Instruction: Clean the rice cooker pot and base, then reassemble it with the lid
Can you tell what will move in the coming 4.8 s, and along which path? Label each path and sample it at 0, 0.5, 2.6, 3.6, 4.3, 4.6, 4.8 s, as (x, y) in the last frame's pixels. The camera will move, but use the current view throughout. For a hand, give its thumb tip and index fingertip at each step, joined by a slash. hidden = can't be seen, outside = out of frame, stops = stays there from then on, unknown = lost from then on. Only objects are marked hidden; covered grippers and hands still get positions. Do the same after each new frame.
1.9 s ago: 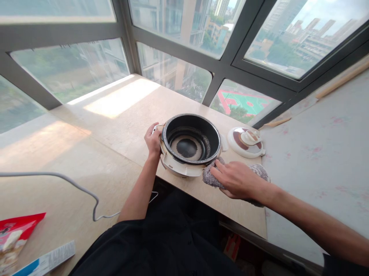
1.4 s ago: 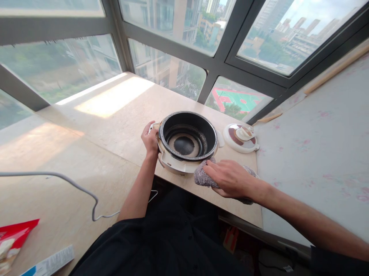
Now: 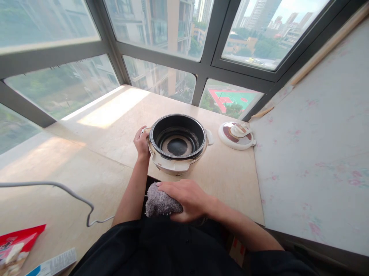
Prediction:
rice cooker with black inner pot: (178, 143) (178, 143) hidden (161, 138) stops
gray cleaning cloth: (162, 202) (214, 187) (208, 170) (176, 169) (163, 174) (144, 170) (148, 171)
right hand: (170, 216)/(156, 189) (213, 183)/(212, 167) (206, 160)/(203, 146) (174, 167)/(190, 158) (160, 174)/(171, 164) (139, 175)/(135, 164) (147, 177)/(142, 169)

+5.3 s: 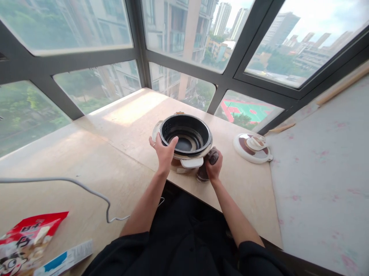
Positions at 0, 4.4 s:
rice cooker with black inner pot: (185, 141) (175, 134)
gray cleaning cloth: (209, 163) (205, 119)
left hand: (175, 138)/(159, 131) (148, 128)/(143, 125)
right hand: (206, 157)/(215, 150) (203, 110)/(202, 111)

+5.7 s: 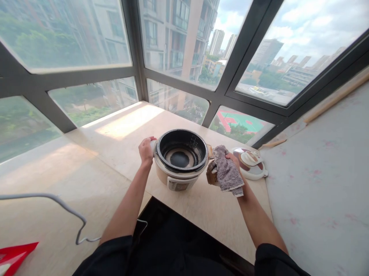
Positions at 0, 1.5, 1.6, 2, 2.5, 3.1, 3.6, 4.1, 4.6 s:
gray cleaning cloth: (226, 171) (276, 227) (277, 234) (273, 231) (272, 233) (272, 231) (271, 231) (271, 230) (266, 225)
left hand: (149, 139)/(154, 139) (154, 153)/(147, 149) unknown
right hand: (223, 156)/(219, 157) (266, 211)/(270, 203) (264, 215)/(271, 206) (262, 216)/(270, 207) (262, 216)/(270, 209) (261, 216)/(271, 209) (261, 215)/(270, 209) (262, 213)/(274, 206) (252, 167)/(257, 159)

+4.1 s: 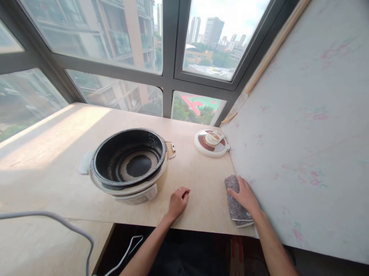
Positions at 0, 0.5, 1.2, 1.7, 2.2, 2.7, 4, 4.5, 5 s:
rice cooker with black inner pot: (129, 165) (129, 165) (129, 165) (129, 165) (129, 165) (129, 165) (130, 186) (132, 184) (132, 183)
white and brown cooker lid: (211, 143) (211, 143) (209, 145) (208, 147) (178, 138) (133, 156) (128, 161) (129, 160) (131, 160)
left hand: (186, 193)/(190, 193) (185, 193)/(190, 193) (185, 192)/(189, 193) (185, 194)/(190, 192) (148, 213)/(155, 213) (79, 160)/(78, 157) (89, 154)/(91, 151) (93, 154)/(96, 151) (94, 154)/(96, 150)
right hand: (231, 186)/(238, 176) (216, 147)/(218, 139) (208, 138)/(212, 136) (209, 134)/(212, 134) (176, 113)/(185, 113) (120, 136)/(134, 129) (119, 144)/(129, 136) (119, 144)/(129, 138) (124, 149)/(127, 141)

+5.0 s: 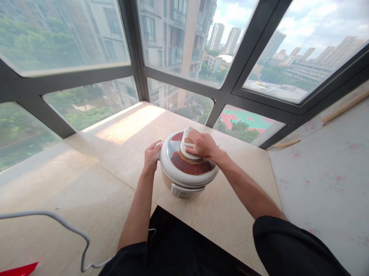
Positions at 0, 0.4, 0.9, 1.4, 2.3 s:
rice cooker with black inner pot: (186, 177) (187, 177) (187, 178) (187, 176) (223, 194)
white and brown cooker lid: (189, 157) (190, 157) (191, 157) (190, 155) (235, 175)
left hand: (162, 143)/(162, 141) (162, 144)/(162, 142) (163, 144)/(162, 142) (159, 147)/(159, 151) (202, 159)/(200, 160)
right hand: (186, 146)/(188, 141) (187, 146)/(188, 142) (189, 149)/(189, 136) (223, 156)/(215, 156) (275, 185)/(268, 180)

